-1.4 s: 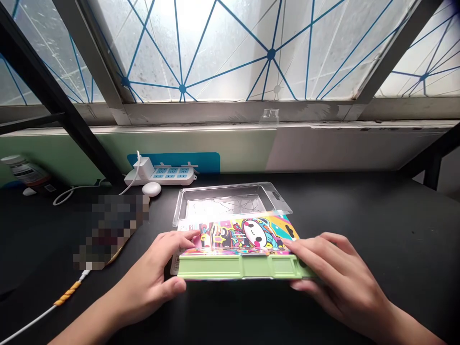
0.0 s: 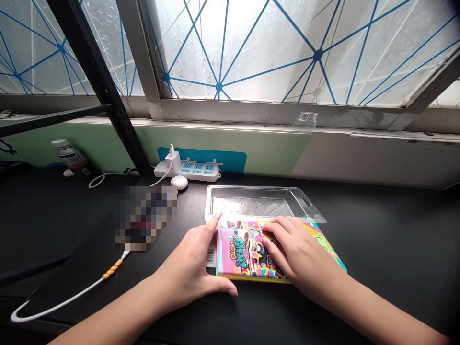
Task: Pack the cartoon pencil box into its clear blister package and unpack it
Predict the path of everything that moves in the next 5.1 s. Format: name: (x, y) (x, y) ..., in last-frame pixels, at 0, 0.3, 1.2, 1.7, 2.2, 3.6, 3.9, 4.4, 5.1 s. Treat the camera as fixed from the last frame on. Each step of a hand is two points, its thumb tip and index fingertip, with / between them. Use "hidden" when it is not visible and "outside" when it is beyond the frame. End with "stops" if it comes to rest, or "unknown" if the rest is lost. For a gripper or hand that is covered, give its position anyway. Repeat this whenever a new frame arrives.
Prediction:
green cartoon pencil box: (266, 255) (271, 252) (277, 252) (278, 251) (272, 195) (244, 194) (244, 195) (247, 209) (247, 219)
clear plastic blister tray: (261, 204) (261, 204) (261, 204) (261, 204) hidden (247, 195) (246, 197) (249, 210) (248, 221)
printed cartoon backing card: (267, 240) (267, 240) (267, 240) (267, 240) (267, 240) (283, 258) (283, 262) (330, 251) (336, 240)
left hand: (236, 293)/(224, 212) (237, 286)/(223, 207) (226, 272)/(226, 224) (223, 271)/(221, 215) (246, 210)/(227, 172) (223, 201)/(221, 191) (225, 200)/(219, 192) (228, 205)/(226, 198) (233, 226)/(236, 204)
right hand: (264, 236)/(261, 235) (271, 231)/(265, 231) (336, 315)/(325, 240) (327, 272)/(321, 229) (309, 220)/(309, 189) (288, 284)/(273, 248) (286, 245)/(289, 238) (318, 217)/(328, 229) (311, 216)/(312, 222)

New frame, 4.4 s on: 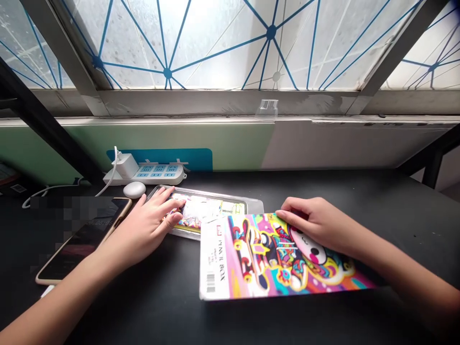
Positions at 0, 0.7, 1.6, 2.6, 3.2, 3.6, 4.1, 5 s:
green cartoon pencil box: (206, 213) (205, 226) (207, 225) (214, 235) hidden hidden hidden hidden
clear plastic blister tray: (208, 214) (206, 228) (212, 227) (212, 239) (159, 239) hidden hidden (234, 208)
printed cartoon backing card: (284, 255) (293, 239) (312, 233) (301, 244) (244, 239) (235, 240) (235, 242) (230, 231)
left hand: (181, 212)/(186, 203) (188, 236)/(195, 208) (184, 229)/(193, 208) (153, 195)/(172, 189) (134, 207)/(175, 186) (165, 201)/(172, 192) (165, 201)/(172, 188) (159, 199)/(167, 202)
right hand: (278, 214)/(290, 225) (273, 212)/(277, 218) (288, 205)/(298, 211) (277, 227)/(278, 222) (214, 226)/(223, 209) (218, 226)/(222, 203) (267, 196)/(264, 203) (271, 230)/(293, 220)

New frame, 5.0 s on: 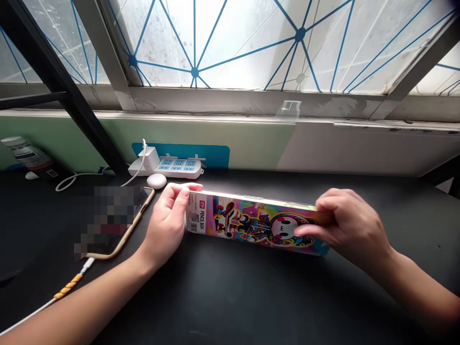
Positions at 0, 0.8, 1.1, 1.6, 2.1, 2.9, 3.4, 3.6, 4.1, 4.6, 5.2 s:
green cartoon pencil box: hidden (240, 223) (239, 225) (243, 220) (246, 211) hidden hidden hidden hidden (221, 213) (220, 206)
clear plastic blister tray: (255, 203) (243, 229) (245, 228) (249, 217) (247, 211) hidden hidden hidden hidden (218, 215) (223, 207)
printed cartoon backing card: (255, 223) (247, 247) (249, 246) (254, 196) (249, 202) (244, 214) (248, 214) (253, 214) (255, 215) (301, 217) (338, 222)
left hand: (190, 189)/(196, 192) (217, 234)/(216, 204) (212, 240)/(220, 207) (218, 231)/(223, 191) (208, 211)/(210, 195) (212, 229)/(211, 222) (197, 199)/(196, 188) (199, 198)/(196, 183) (197, 198)/(197, 185) (196, 196)/(195, 190) (179, 188)/(181, 177)
right hand: (294, 226)/(316, 218) (291, 243)/(274, 225) (282, 239)/(276, 216) (289, 237)/(287, 195) (296, 220)/(292, 202) (281, 236)/(268, 215) (275, 246)/(265, 215) (262, 247)/(255, 214) (208, 255)/(197, 213) (262, 241)/(245, 213) (302, 226)/(280, 211)

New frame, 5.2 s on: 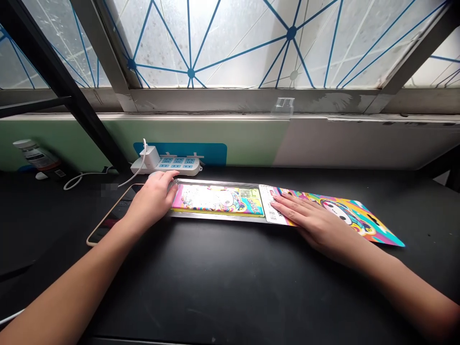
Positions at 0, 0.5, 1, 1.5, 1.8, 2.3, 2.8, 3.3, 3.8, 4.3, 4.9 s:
green cartoon pencil box: (217, 200) (217, 200) (220, 194) (227, 194) (228, 194) (228, 193) (230, 194) stops
clear plastic blister tray: (219, 201) (218, 202) (221, 198) (230, 194) (231, 193) (230, 192) (231, 194) (231, 195) (229, 195) (227, 194) (232, 198)
printed cartoon backing card: (327, 213) (327, 212) (294, 240) (233, 242) stops
left hand: (178, 184)/(180, 174) (219, 219)/(221, 196) (221, 207)/(226, 192) (226, 200)/(233, 191) (226, 201)/(232, 192) (227, 203)/(231, 193) (228, 204)/(232, 194) (228, 205)/(232, 193) (227, 205)/(232, 194) (225, 206)/(232, 193) (220, 198)/(225, 189)
right hand: (294, 218)/(272, 203) (301, 214)/(275, 201) (274, 255)/(245, 238) (189, 273)/(184, 245) (207, 248)/(211, 244) (243, 213)/(236, 213) (246, 216)/(241, 218) (245, 218)/(240, 218) (244, 216)/(245, 215) (238, 214)/(240, 214) (243, 208)/(244, 190)

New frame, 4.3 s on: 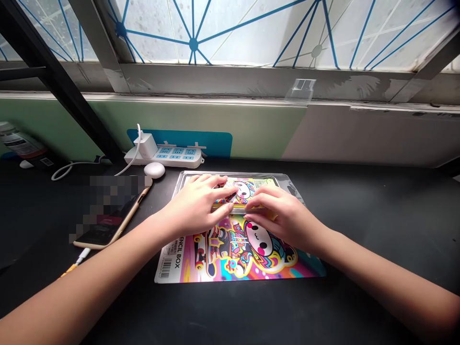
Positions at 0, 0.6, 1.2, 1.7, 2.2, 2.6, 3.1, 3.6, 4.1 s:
green cartoon pencil box: (236, 193) (238, 193) (231, 187) (248, 272) (246, 248) (244, 243) (251, 252) (254, 255) (255, 256)
left hand: (232, 204)/(239, 189) (226, 195)/(232, 184) (213, 193)/(212, 172) (185, 275)/(226, 278) (189, 265)/(198, 226) (187, 265)/(188, 207) (186, 281)/(180, 204) (188, 295)/(178, 207) (187, 280)/(171, 207)
right hand: (248, 214)/(249, 214) (252, 206)/(252, 186) (257, 193)/(261, 181) (320, 289)/(299, 285) (300, 278)/(294, 233) (299, 263)/(290, 226) (304, 218)/(301, 215) (311, 224)/(307, 194) (323, 251)/(324, 200)

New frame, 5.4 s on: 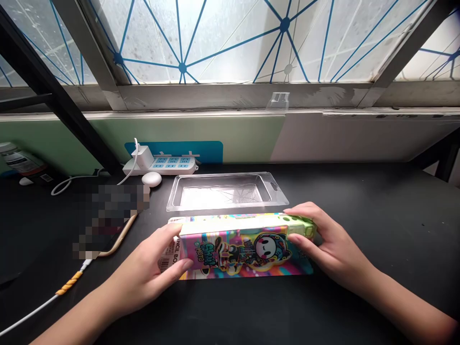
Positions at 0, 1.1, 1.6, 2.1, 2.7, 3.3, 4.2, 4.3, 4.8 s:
green cartoon pencil box: (244, 246) (235, 242) (234, 241) (235, 249) (242, 246) (247, 238) (226, 189) stops
left hand: (186, 256)/(194, 228) (190, 272)/(194, 227) (191, 271)/(197, 231) (184, 258)/(192, 221) (168, 258)/(195, 225) (184, 260)/(187, 213) (188, 198)/(185, 180) (194, 199)/(191, 179) (226, 199)/(218, 179)
right hand: (291, 232)/(285, 214) (228, 227)/(232, 224) (230, 223)/(233, 215) outside/(266, 285) (311, 247)/(296, 223) (303, 248)/(302, 208) (264, 208)/(258, 185) (261, 225)/(250, 205) (250, 248)/(244, 223)

